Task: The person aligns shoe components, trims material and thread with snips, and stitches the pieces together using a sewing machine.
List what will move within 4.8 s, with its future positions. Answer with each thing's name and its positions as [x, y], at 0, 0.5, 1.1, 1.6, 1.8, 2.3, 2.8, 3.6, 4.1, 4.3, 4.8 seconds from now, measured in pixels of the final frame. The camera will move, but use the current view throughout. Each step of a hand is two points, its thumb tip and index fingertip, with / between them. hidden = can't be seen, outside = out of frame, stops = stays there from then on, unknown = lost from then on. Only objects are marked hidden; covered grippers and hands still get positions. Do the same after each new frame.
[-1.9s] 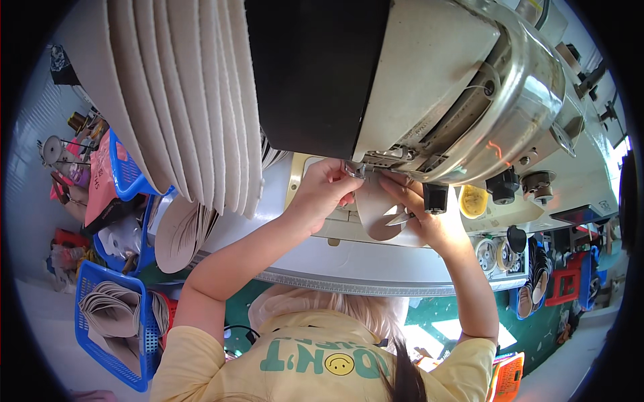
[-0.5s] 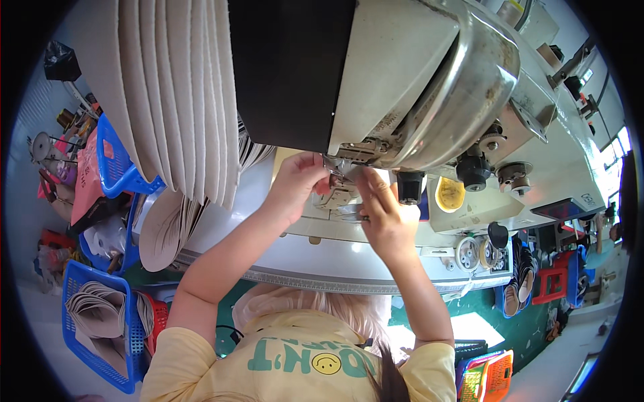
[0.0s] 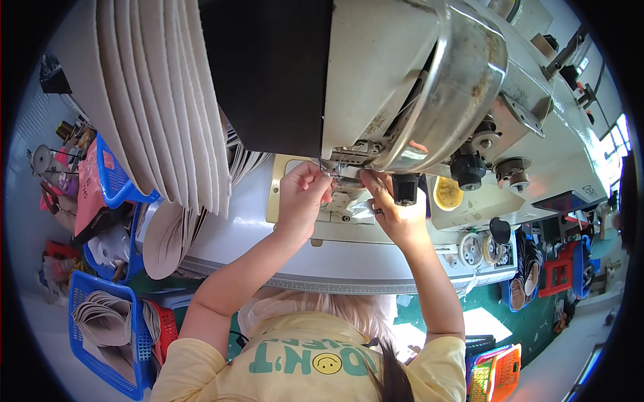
metal thread snips: [366, 210] [386, 199] [392, 210] [396, 218] [377, 221] [382, 232] [372, 233] [341, 257] [380, 235] [378, 233] [372, 227]
beige shoe upper piece: [350, 173] [362, 172] [369, 171] [72, 32] hidden [103, 105] stops
beige shoe upper piece: hidden hidden hidden hidden hidden hidden [167, 239] [308, 249] [322, 253] [322, 255] [331, 253]
left hand: [329, 174]/[328, 179] [315, 164]/[319, 149] [304, 151]/[306, 140] unknown
right hand: [381, 202]/[366, 174] [383, 198]/[385, 177] [386, 179]/[399, 167] [387, 210]/[384, 207] [369, 215]/[367, 212] [372, 229]/[371, 225] [363, 230]/[362, 227] [323, 244]/[322, 224] [343, 235]/[347, 224] [344, 238]/[345, 226] [363, 235]/[354, 219]

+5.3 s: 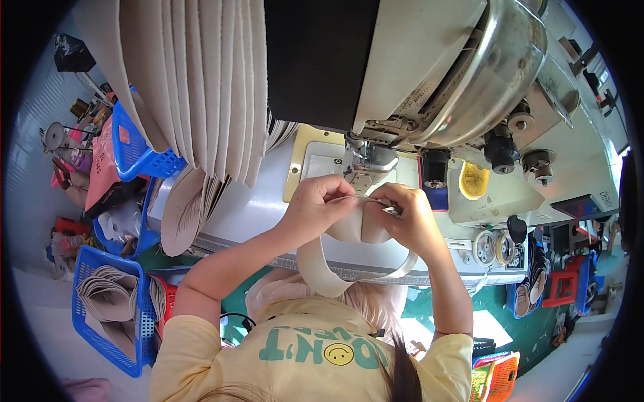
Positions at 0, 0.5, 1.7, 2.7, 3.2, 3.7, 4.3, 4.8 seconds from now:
metal thread snips: [391, 209] hidden [401, 201] [360, 203] [379, 215] [405, 188] [403, 181] [360, 234]
beige shoe upper piece: [350, 229] [358, 199] [383, 193] [389, 171] [391, 164] [386, 156] [385, 153] [360, 178]
left hand: [352, 203]/[350, 202] [354, 150]/[359, 147] [361, 162]/[362, 162] [355, 150]/[356, 150] [353, 152]/[348, 158] [354, 152]/[352, 155] [341, 121]/[353, 123] [235, 114]/[233, 107]
right hand: [377, 213]/[377, 199] [421, 154]/[428, 144] [405, 187]/[386, 167] [380, 203]/[374, 163] [396, 201]/[381, 174] [413, 170]/[409, 152] [415, 174]/[416, 169] [361, 203]/[363, 196]

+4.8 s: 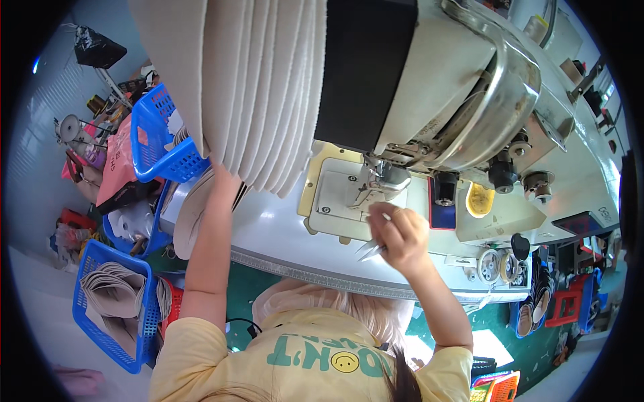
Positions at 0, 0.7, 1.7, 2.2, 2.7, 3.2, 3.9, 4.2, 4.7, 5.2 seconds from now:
metal thread snips: [371, 248] [381, 222] [388, 246] [403, 247] [364, 227] [356, 230] [370, 239] [370, 239] [371, 238] [365, 239]
beige shoe upper piece: [372, 196] [330, 234] [329, 251] [340, 244] [328, 258] [64, 84] [239, 13] stops
beige shoe upper piece: hidden hidden hidden hidden hidden hidden hidden [202, 211] [234, 229] [219, 191]
left hand: [257, 127]/[255, 120] [311, 224]/[312, 212] [335, 257]/[332, 253] [318, 256]/[309, 250] [320, 238]/[323, 247] unknown
right hand: [374, 218]/[376, 212] [349, 209]/[348, 211] [359, 245]/[374, 230] [390, 221]/[393, 215] [331, 231]/[328, 231] [341, 236]/[339, 236] [354, 245]/[352, 245] [353, 243]/[350, 243] [355, 245]/[352, 244] [349, 247]/[348, 242]

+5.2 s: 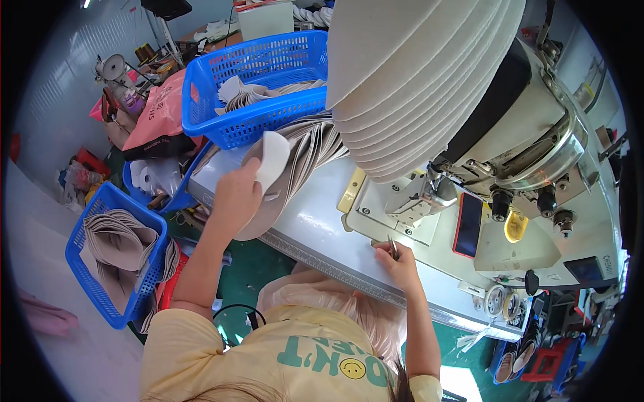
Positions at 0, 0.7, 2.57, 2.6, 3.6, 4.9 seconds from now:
metal thread snips: [392, 248] [418, 273] [465, 242] [471, 240] [444, 237] hidden
beige shoe upper piece: [268, 166] [362, 260] [402, 232] [405, 230] [414, 239] [424, 227]
left hand: [252, 180]/[255, 166] [345, 266]/[380, 232] [414, 207]/[413, 205] [416, 201]/[415, 200] [424, 182]/[424, 182] [424, 189]/[420, 190]
right hand: [377, 252]/[376, 247] [397, 258]/[411, 234] [440, 239]/[444, 227] [446, 238]/[450, 225] [449, 230]/[441, 203] [450, 219]/[445, 213]

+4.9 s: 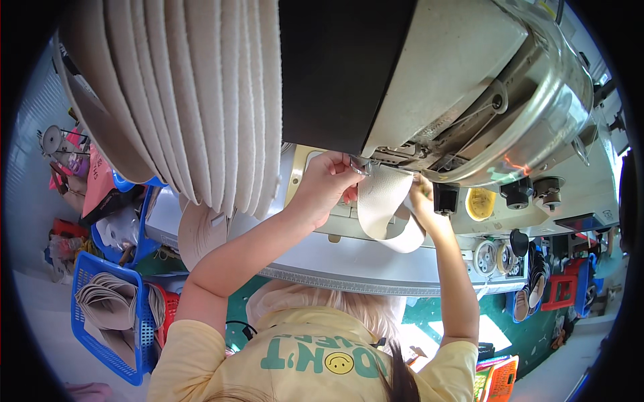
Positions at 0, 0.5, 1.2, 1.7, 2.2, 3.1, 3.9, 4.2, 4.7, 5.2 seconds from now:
metal thread snips: hidden [357, 225] [396, 217] [408, 209] [433, 200] [401, 190] [390, 220] [368, 227] [350, 237] [331, 238]
beige shoe upper piece: [384, 203] [395, 184] [380, 171] [385, 169] [393, 169] outside [92, 71] stops
beige shoe upper piece: hidden hidden hidden hidden hidden hidden [209, 242] [213, 244] [216, 248] [280, 255]
left hand: [363, 171]/[359, 173] [358, 163]/[361, 165] [359, 169]/[351, 175] [346, 161]/[347, 155] [339, 157]/[333, 162] unknown
right hand: [410, 189]/[403, 183] [372, 216]/[369, 182] [409, 208]/[389, 175] [417, 196]/[409, 170] [423, 188]/[422, 176] [389, 189]/[390, 186] [376, 213]/[374, 212] [355, 223]/[353, 219] [338, 237]/[336, 231] [304, 238]/[310, 213]

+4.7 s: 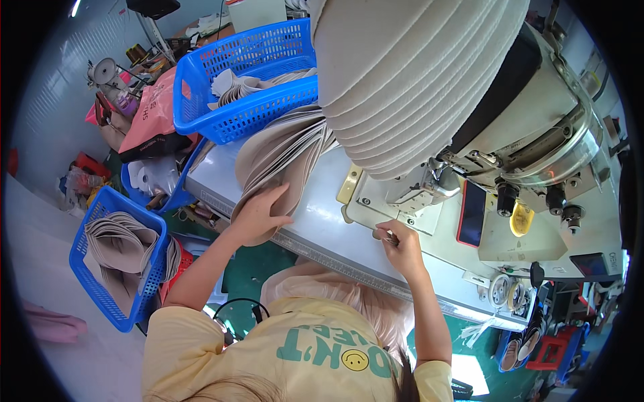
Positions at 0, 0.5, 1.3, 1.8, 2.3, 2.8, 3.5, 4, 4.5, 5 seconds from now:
metal thread snips: [391, 238] [378, 233] [444, 243] [439, 234] [454, 231] [452, 229] [449, 227] [454, 220] [461, 224] [409, 222]
beige shoe upper piece: [260, 216] [332, 235] [402, 244] [401, 247] [412, 225] [422, 210] [433, 223] [433, 221] [435, 216] [448, 206]
left hand: [287, 220]/[287, 182] [296, 255]/[329, 216] [412, 223]/[410, 224] [403, 229]/[406, 224] [414, 196]/[410, 197] [424, 168]/[422, 173] [424, 178]/[423, 179] [427, 180]/[428, 180] [425, 184]/[424, 181] [421, 170]/[421, 171]
right hand: [381, 235]/[380, 229] [354, 226]/[364, 205] [422, 233]/[425, 224] [420, 233]/[424, 231] [433, 230]/[440, 219] [474, 207]/[480, 201] [461, 221]/[448, 190] [463, 221]/[448, 187] [467, 230]/[455, 190] [411, 217]/[428, 189]

